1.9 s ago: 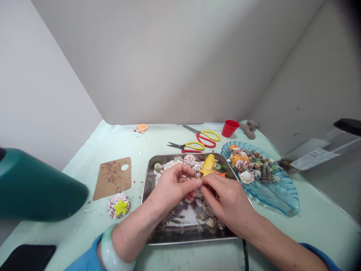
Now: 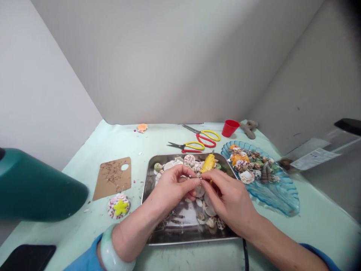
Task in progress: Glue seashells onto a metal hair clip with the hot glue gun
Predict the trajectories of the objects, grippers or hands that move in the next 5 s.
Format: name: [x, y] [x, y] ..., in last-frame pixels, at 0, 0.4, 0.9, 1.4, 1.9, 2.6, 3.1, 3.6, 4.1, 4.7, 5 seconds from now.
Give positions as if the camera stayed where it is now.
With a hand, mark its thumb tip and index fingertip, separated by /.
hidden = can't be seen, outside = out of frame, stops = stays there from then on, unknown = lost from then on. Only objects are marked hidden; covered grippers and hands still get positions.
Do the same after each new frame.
left hand: [204, 179]/[195, 178] [202, 177]/[195, 178] [203, 177]/[198, 176] [204, 179]/[196, 178] [205, 182]/[195, 181] [200, 178]/[196, 173] [202, 181]/[200, 174] [201, 182]/[200, 175] [197, 184]/[200, 178] [194, 182]/[200, 178] [194, 182]/[201, 177]

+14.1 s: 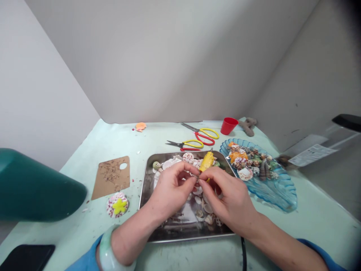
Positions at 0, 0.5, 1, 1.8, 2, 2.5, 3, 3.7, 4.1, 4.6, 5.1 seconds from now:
right hand: [204, 183]/[203, 185] [203, 183]/[202, 183] [199, 186]/[199, 174] [203, 182]/[198, 175] [203, 182]/[198, 174] [204, 183]/[196, 176] [204, 181]/[198, 174] [203, 182]/[200, 179] [203, 182]/[201, 177] [203, 182]/[200, 176] [204, 184]/[198, 185]

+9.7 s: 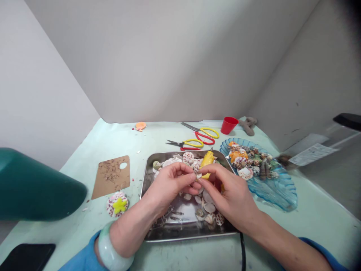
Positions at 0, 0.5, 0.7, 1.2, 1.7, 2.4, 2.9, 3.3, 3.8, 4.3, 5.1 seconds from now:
yellow hot glue gun: [208, 160] [208, 160] [208, 160] [208, 160] [209, 172] [220, 159] [251, 134] [244, 160] [226, 167] [224, 166] [223, 167]
small metal hair clip: [198, 175] [198, 177] [198, 177] [195, 175] [192, 171] [180, 158] stops
left hand: [200, 175]/[194, 176] [199, 175]/[195, 177] [199, 175]/[194, 177] [196, 173]/[194, 175] [192, 172]/[191, 172] [181, 158]/[179, 159] [179, 155]/[176, 156] [179, 155]/[176, 155] [178, 153]/[176, 154] stops
right hand: [204, 180]/[200, 174] [204, 180]/[201, 174] [205, 180]/[200, 176] [208, 174]/[208, 170] [220, 186]/[220, 172] [226, 170]/[219, 154] [252, 148]/[224, 146] [225, 178]/[207, 169] [215, 180]/[208, 189] [212, 180]/[212, 194] [212, 181]/[216, 198]

